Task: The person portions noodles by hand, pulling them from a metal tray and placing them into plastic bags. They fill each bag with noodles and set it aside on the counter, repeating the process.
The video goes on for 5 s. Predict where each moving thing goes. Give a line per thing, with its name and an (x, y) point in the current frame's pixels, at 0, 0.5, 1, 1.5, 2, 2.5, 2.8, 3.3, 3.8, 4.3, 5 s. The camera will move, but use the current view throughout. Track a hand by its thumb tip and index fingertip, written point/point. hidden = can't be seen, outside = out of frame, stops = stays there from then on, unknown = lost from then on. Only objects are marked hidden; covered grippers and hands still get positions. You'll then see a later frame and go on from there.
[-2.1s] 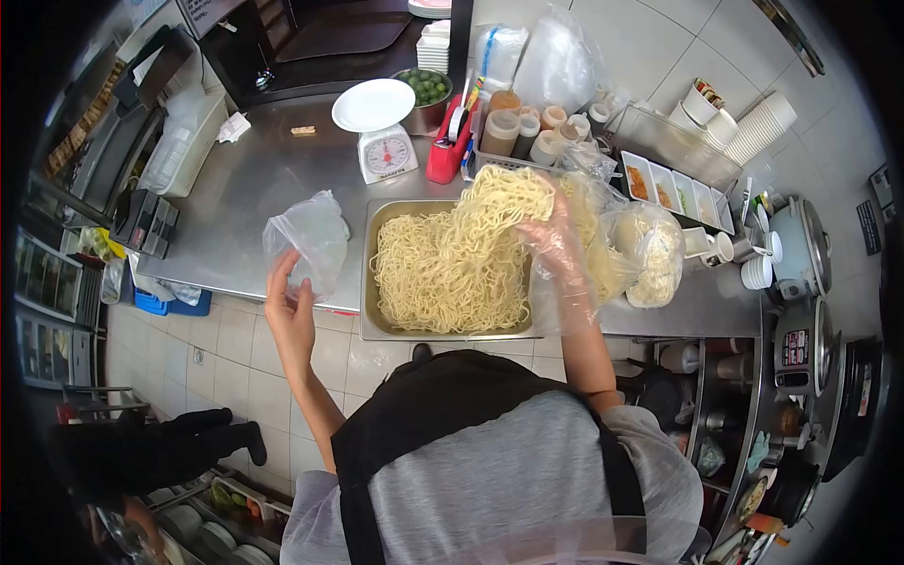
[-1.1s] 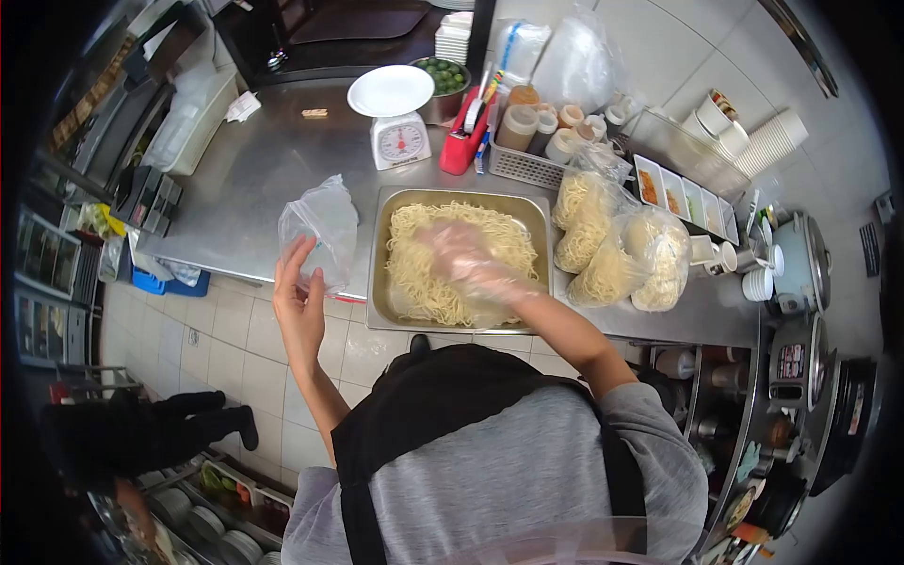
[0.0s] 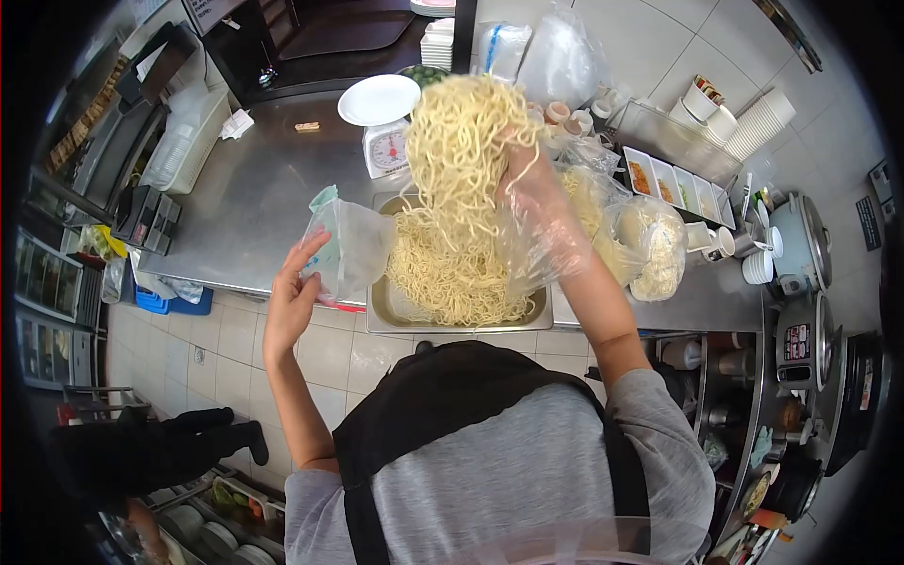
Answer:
clear plastic portion bag: (350, 250) (346, 240) (374, 228) (423, 206) (403, 189) (433, 205) (420, 194) (413, 207) (415, 222) (413, 225) (373, 200)
handful of yellow noodles: (466, 148) (458, 57) (432, 22) (382, 4) (437, 97) (439, 202) (419, 193) (411, 220) (416, 231) (415, 240) (380, 215)
left hand: (314, 280)/(326, 234) (318, 259)/(324, 222) (363, 248)/(368, 198) (403, 215)/(413, 165) (399, 169)/(406, 126) (414, 232)/(427, 159) (423, 240)/(442, 166) (402, 205)/(405, 155) (376, 233)/(379, 180) (398, 222)/(394, 168) (356, 190)/(353, 129)
right hand: (486, 148)/(479, 112) (503, 24)/(505, 2) outside outside (420, 95)/(415, 77) (442, 197)/(431, 176) (417, 204)/(411, 180) (444, 226)/(421, 136) (448, 220)/(427, 183) (415, 179)/(393, 130) (460, 278)/(458, 252)

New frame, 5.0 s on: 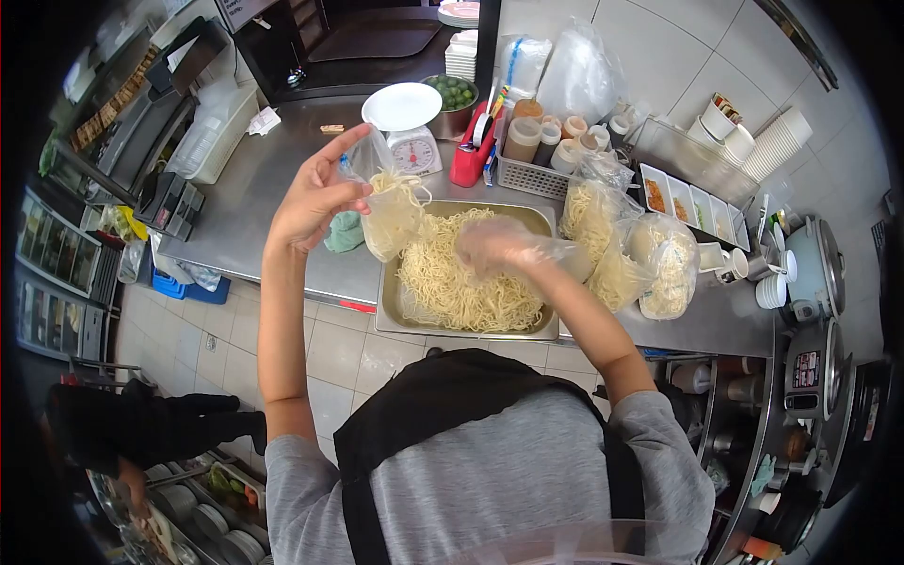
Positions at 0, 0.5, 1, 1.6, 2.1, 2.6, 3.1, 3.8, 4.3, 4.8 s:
clear plastic portion bag: (386, 201) (415, 229) (408, 231) (398, 228) (374, 236) (383, 231) (394, 212) (429, 222) (460, 224) (464, 211)
handful of yellow noodles: (391, 215) (417, 239) (411, 243) (403, 242) (379, 250) (389, 245) (398, 227) (427, 235) (458, 239) (462, 224)
left hand: (369, 190)/(371, 133) (392, 228)/(389, 185) (398, 218)/(390, 172) (379, 226)/(379, 179) (347, 240)/(351, 183) (350, 235)/(355, 177) (371, 224)/(377, 158) (416, 224)/(429, 174) (454, 204)/(459, 152) (449, 199)/(458, 152)
right hand: (469, 283)/(468, 258) (437, 207)/(441, 204) (391, 172)/(390, 172) (497, 297)/(465, 255) (501, 242)/(476, 203) (446, 272)/(427, 243) (505, 312)/(518, 280) (544, 206)/(533, 186) (470, 150)/(466, 134) (465, 162)/(450, 138)

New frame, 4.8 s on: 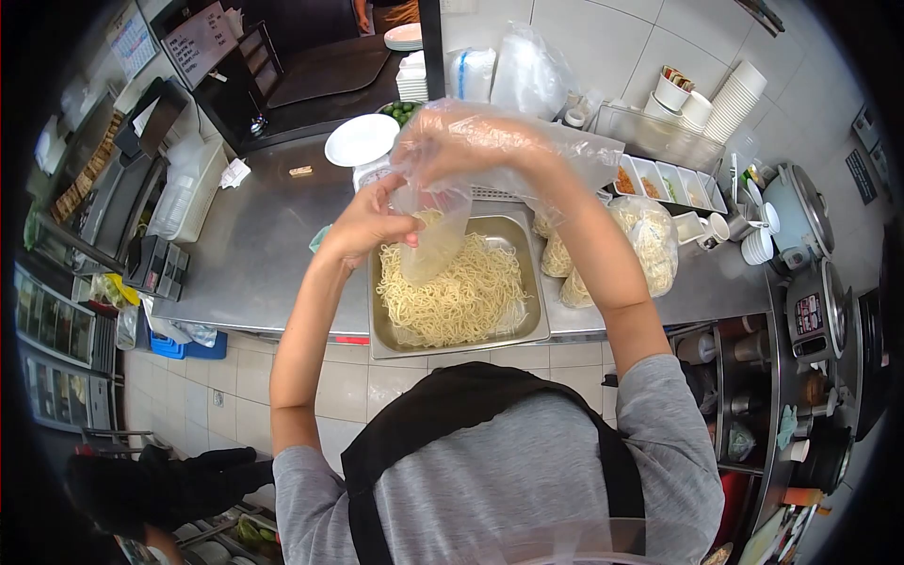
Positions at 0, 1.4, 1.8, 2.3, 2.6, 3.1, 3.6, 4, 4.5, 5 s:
clear plastic portion bag: (432, 230) (365, 130) (356, 117) (344, 246) (310, 287) (327, 289) (330, 294) (335, 281) (341, 285) (395, 233)
handful of yellow noodles: (432, 243) (348, 136) (360, 132) (359, 255) (327, 292) (347, 293) (348, 298) (353, 283) (360, 288) (413, 240)
left hand: (415, 222)/(417, 175) (409, 136)/(409, 121) (346, 102)/(342, 86) (307, 237)/(300, 199) (290, 293)/(275, 255) (302, 301)/(287, 263) (310, 304)/(296, 265) (307, 296)/(292, 258) (320, 295)/(304, 253) (370, 247)/(367, 194)
right hand: (422, 185)/(405, 164) (517, 288)/(531, 234) (483, 310)/(493, 232) (443, 283)/(438, 246) (464, 235)/(457, 184) (415, 306)/(406, 291) (487, 278)/(484, 255) (418, 291)/(410, 275) (502, 272)/(495, 256) (504, 275)/(501, 263)

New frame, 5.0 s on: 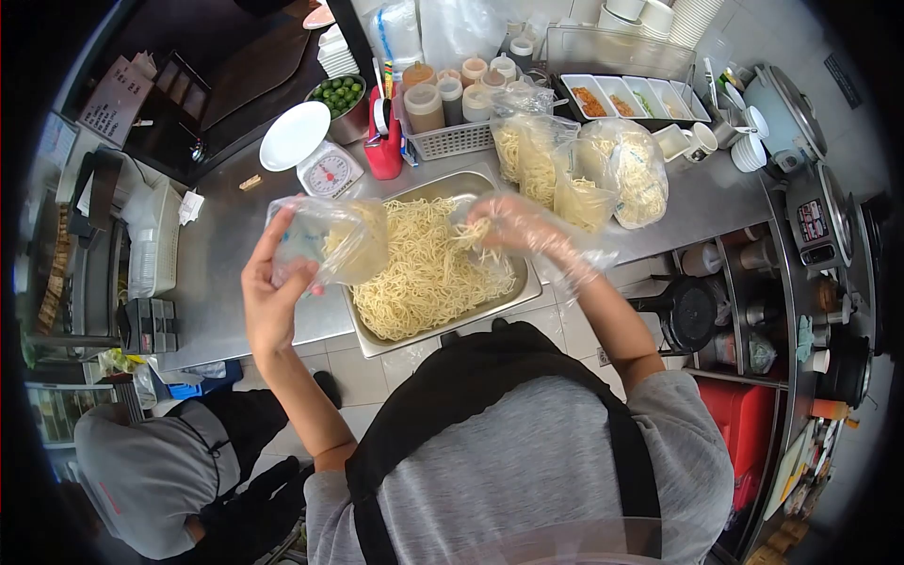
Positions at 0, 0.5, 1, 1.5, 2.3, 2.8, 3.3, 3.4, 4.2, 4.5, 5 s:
clear plastic portion bag: (335, 242) (350, 219) (362, 221) (317, 181) (300, 123) (296, 124) (312, 157) (318, 175) (360, 234) (349, 211) (261, 117)
handful of yellow noodles: (356, 243) (362, 241) (368, 240) (332, 203) (280, 137) (295, 136) (330, 172) (338, 188) (369, 247) (358, 229) (260, 132)
left hand: (312, 266)/(292, 209) (337, 239)/(323, 177) (340, 219)/(337, 171) (261, 165)/(272, 118) (329, 121)/(325, 100) (294, 110)/(289, 92) (264, 153)/(269, 117) (269, 171)/(275, 131) (325, 231)/(325, 182) (308, 205)/(312, 152) (251, 101)/(253, 78)
right hand: (475, 241)/(470, 228) (394, 126)/(381, 111) (316, 179)/(293, 157) (342, 110)/(325, 80) (489, 273)/(489, 225) (489, 286)/(492, 257) (473, 256)/(461, 243) (476, 253)/(463, 240) (331, 205)/(313, 187) (305, 118)/(290, 99) (475, 185)/(466, 176)

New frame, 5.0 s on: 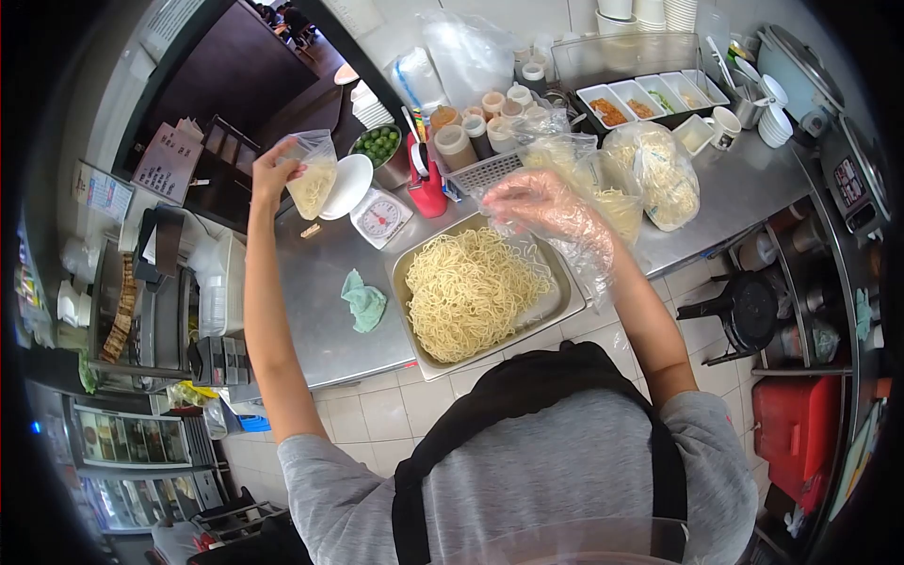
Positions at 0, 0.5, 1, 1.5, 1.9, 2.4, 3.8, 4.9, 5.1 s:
clear plastic portion bag: (309, 174) (350, 178) (338, 178) (313, 244) (297, 263) (308, 273) (326, 282) (375, 274) (388, 269)
handful of yellow noodles: (311, 186) (346, 191) (336, 187) (326, 257) (309, 273) (322, 285) (339, 292) (386, 288) (395, 282)
left hand: (297, 161)/(295, 141) (370, 168)/(365, 148) (326, 170)/(320, 151) (273, 230)/(268, 205) (250, 268)/(239, 240) (268, 275)/(259, 244) (288, 284)/(280, 252) (347, 277)/(341, 235) (351, 263)/(345, 226)
right hand: (493, 211)/(486, 205) (531, 250)/(523, 243) (501, 297)/(488, 240) (465, 280)/(447, 255) (445, 236)/(407, 196) (490, 271)/(469, 259) (465, 336)/(452, 337) (273, 198)/(270, 188) (317, 225)/(310, 222)

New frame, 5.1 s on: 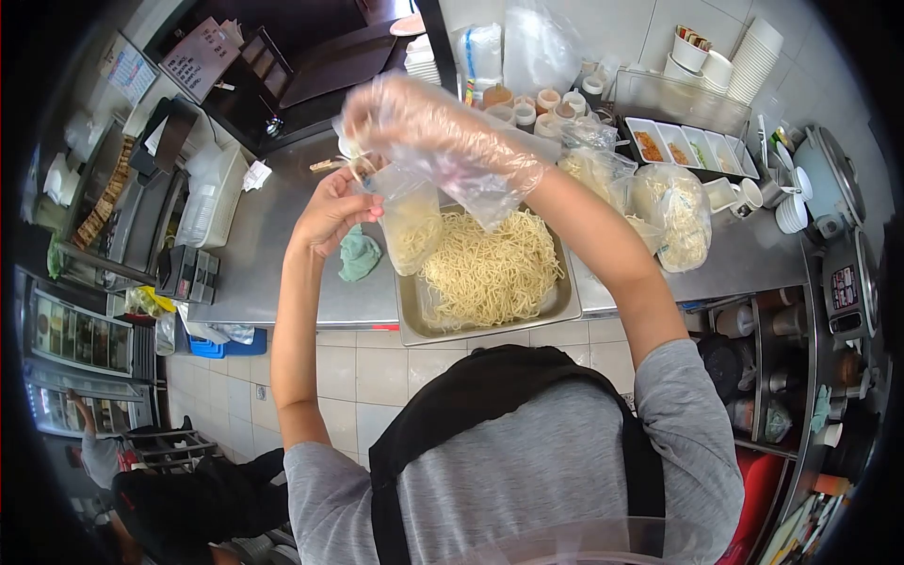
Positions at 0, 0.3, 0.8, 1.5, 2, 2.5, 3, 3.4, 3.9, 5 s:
clear plastic portion bag: (408, 220) (416, 215) (369, 147) (398, 120) (381, 124) (585, 146) (648, 248) (622, 237) (615, 230) (615, 230)
handful of yellow noodles: (412, 236) (418, 229) (378, 165) (388, 135) (376, 134) (600, 166) (640, 261) (621, 249) (617, 240) (617, 240)
left hand: (379, 201)/(381, 164) (390, 198)/(391, 158) (327, 121)/(334, 88) (418, 107)/(419, 88) (384, 100)/(392, 83) (543, 116)/(561, 82) (655, 250)/(659, 222) (618, 223)/(614, 198) (533, 69)/(538, 66) (473, 12)/(481, 5)
right hand: (365, 148)/(358, 142) (391, 144)/(379, 135) (446, 147)/(438, 135) (516, 255)/(512, 247) (532, 258)/(527, 247) (709, 283)/(701, 276) (723, 297)/(726, 289) (647, 260)/(657, 232) (666, 265)/(668, 238) (664, 198)/(676, 160)

